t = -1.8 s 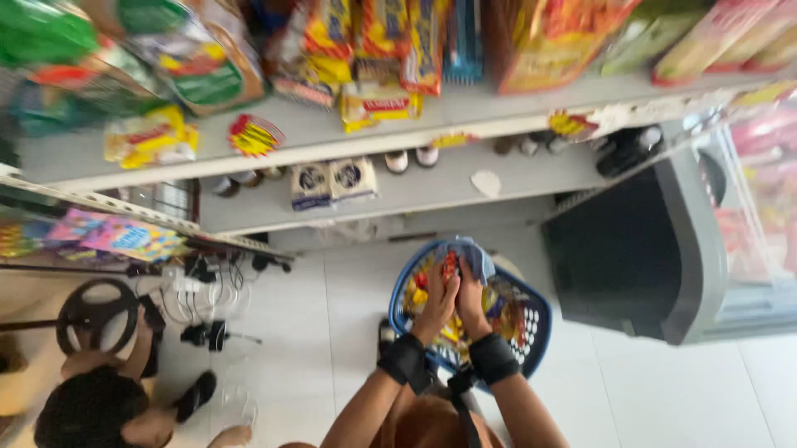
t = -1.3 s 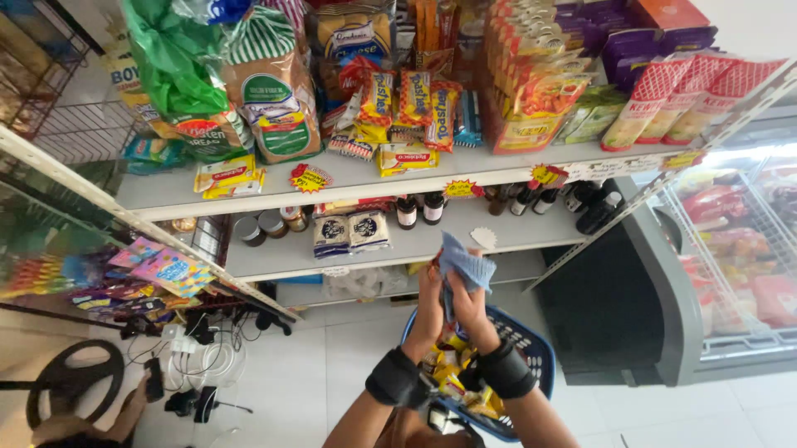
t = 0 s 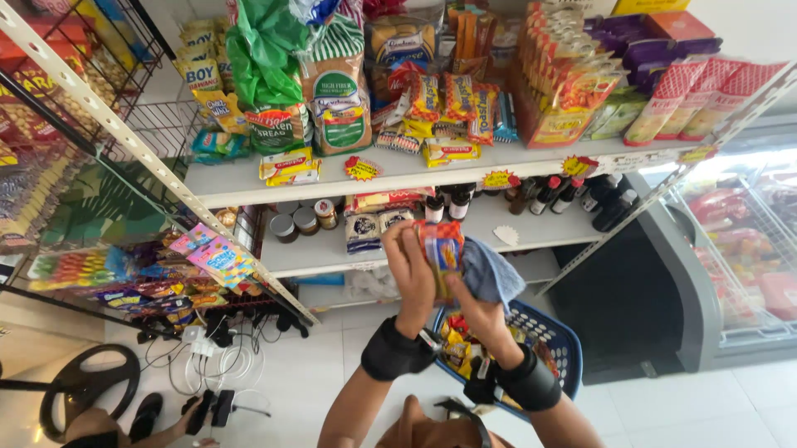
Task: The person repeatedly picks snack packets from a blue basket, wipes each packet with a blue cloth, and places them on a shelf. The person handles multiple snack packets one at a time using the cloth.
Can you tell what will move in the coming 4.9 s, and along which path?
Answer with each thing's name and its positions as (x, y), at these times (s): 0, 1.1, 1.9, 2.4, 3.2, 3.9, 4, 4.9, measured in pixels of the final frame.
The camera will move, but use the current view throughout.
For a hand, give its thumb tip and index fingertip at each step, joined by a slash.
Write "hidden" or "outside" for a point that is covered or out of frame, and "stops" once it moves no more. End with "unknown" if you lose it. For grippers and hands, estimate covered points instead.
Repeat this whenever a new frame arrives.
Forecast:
blue cloth: (491, 274) (524, 249) (466, 245) (406, 70) (383, 88) (503, 250) (504, 282) (518, 335)
orange-yellow snack packet: (442, 255) (476, 273) (433, 206) (380, 64) hidden hidden hidden hidden
left hand: (407, 236)/(417, 231) (465, 274)/(480, 257) (435, 231)/(425, 215) (385, 69)/(375, 59) (380, 107)/(368, 84) (473, 261)/(476, 246) (484, 301)/(486, 290) (499, 364)/(500, 360)
right hand: (450, 278)/(461, 250) (498, 261)/(506, 239) (438, 260)/(444, 225) (390, 84)/(398, 71) (397, 97)/(395, 61) (490, 248)/(492, 242) (493, 277)/(495, 270) (511, 344)/(534, 327)

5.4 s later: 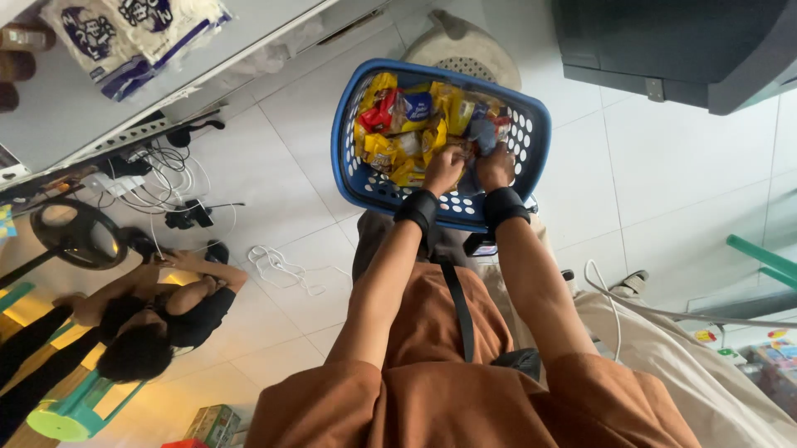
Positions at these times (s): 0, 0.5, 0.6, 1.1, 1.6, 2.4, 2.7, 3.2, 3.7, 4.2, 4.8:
blue cloth: (483, 132) (464, 137) (461, 137) (427, 133) (354, 120) (87, 337) (326, 148) (247, 303) (177, 275) hidden hidden
orange-yellow snack packet: hidden (443, 130) (438, 129) (398, 125) (349, 60) (329, 139) (318, 182) (274, 196) (322, 267) (334, 284) (285, 168)
left hand: (463, 156)/(462, 149) (445, 143)/(438, 127) (445, 140)/(432, 122) (397, 138)/(399, 117) (323, 104)/(357, 68) (243, 167)/(253, 84) (267, 198)/(295, 123) (215, 209)/(200, 132) (294, 287)/(279, 204) (316, 312)/(331, 221) (248, 204)/(275, 120)
right hand: (480, 154)/(499, 144) (466, 143)/(467, 137) (463, 143)/(464, 133) (415, 144)/(422, 119) (365, 154)/(374, 110) (269, 202)/(264, 183) (408, 86)/(421, 54) (376, 174)/(388, 77) (402, 172)/(389, 79) (444, 257)/(425, 175) (336, 329)/(341, 242)

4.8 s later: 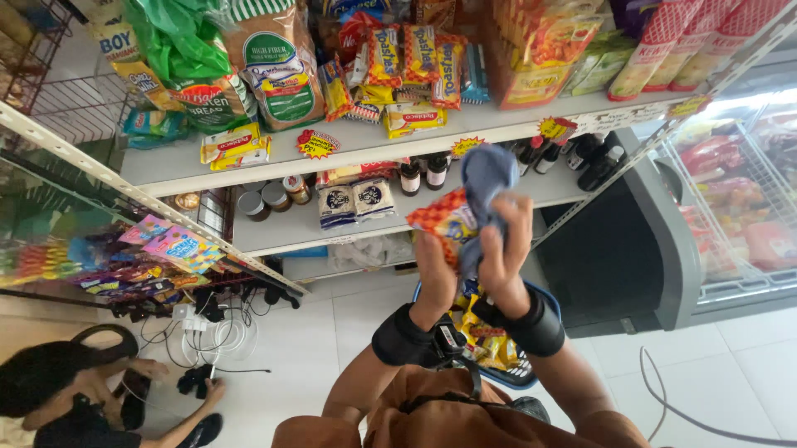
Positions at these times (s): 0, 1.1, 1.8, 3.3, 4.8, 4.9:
blue cloth: (486, 189) (482, 227) (497, 304) (483, 300) stops
orange-yellow snack packet: (445, 221) (475, 216) (473, 255) outside hidden hidden
left hand: (429, 231)/(443, 207) (449, 220)/(468, 199) (479, 267)/(479, 264) (390, 38)/(373, 7) (490, 300)/(485, 294) (481, 310)/(475, 305)
right hand: (490, 230)/(493, 204) (482, 244)/(478, 227) (481, 269)/(481, 261) (403, 16)/(401, 0) (521, 278)/(514, 274) (519, 295)/(515, 290)

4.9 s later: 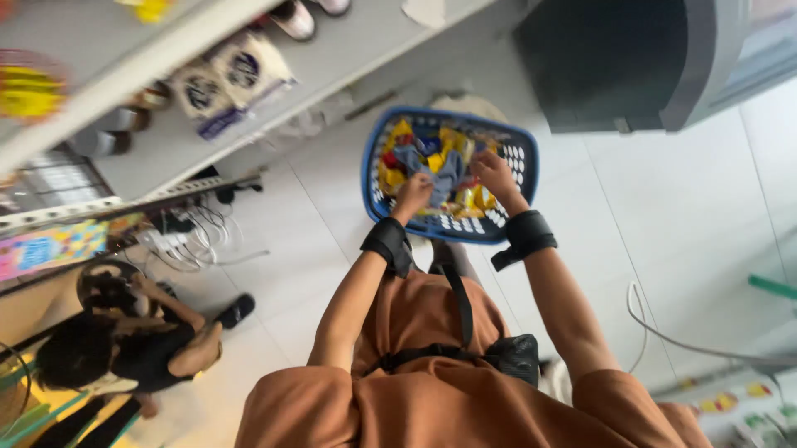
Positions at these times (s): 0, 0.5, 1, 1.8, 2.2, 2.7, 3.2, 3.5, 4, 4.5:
blue cloth: (436, 174) (422, 167) (465, 195) (452, 186) (456, 175) (361, 156) (237, 201) (209, 203) (235, 188) (325, 162)
orange-yellow snack packet: hidden hidden hidden hidden (448, 147) (408, 171) (343, 209) (286, 128) (313, 209) (283, 231)
left hand: (436, 183)/(431, 177) (424, 182)/(418, 170) (445, 173)/(442, 163) (437, 176)/(440, 173) (440, 168)/(438, 164) (374, 163)/(374, 139) (322, 176)/(322, 145) (286, 172)/(285, 144) (266, 180)/(269, 152) (273, 220)/(258, 189)
right hand: (474, 162)/(470, 156) (427, 184)/(431, 151) (473, 193)/(486, 184) (453, 189)/(452, 181) (469, 169)/(470, 153) (379, 152)/(370, 114) (304, 177)/(288, 128) (291, 222)/(280, 175) (313, 191)/(300, 147) (345, 181)/(338, 163)

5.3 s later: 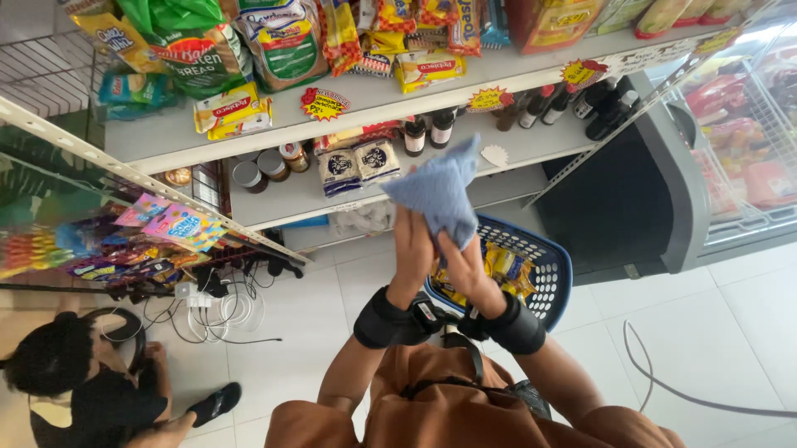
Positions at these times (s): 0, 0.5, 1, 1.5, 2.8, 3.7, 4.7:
blue cloth: (440, 193) (451, 216) (485, 192) (490, 248) (487, 268) stops
orange-yellow snack packet: (346, 31) (346, 31) hidden hidden hidden outside hidden
orange-yellow snack packet: (440, 199) (437, 183) (464, 237) (469, 221) (449, 247) outside outside
left hand: (424, 206)/(429, 192) (438, 213)/(441, 191) (458, 222)/(462, 211) (465, 228)/(460, 210) (452, 254)/(444, 250) (350, 31)/outside outside
right hand: (447, 232)/(442, 209) (452, 244)/(460, 203) (480, 228)/(472, 221) (472, 255)/(465, 248) (461, 255)/(452, 239) outside outside

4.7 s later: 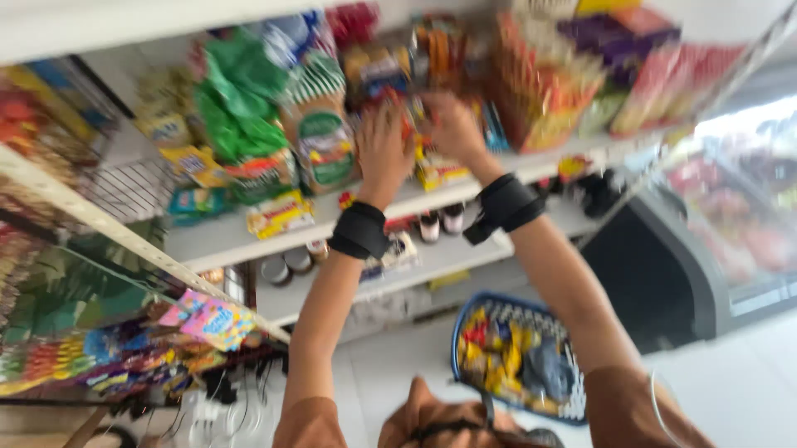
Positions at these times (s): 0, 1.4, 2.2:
blue cloth: (547, 368) (513, 376) (481, 397)
left hand: (411, 136)/(396, 102) (468, 375)/(459, 369) (461, 370)/(455, 380)
right hand: (424, 117)/(422, 94) (516, 385)/(524, 367) (488, 399)/(490, 392)

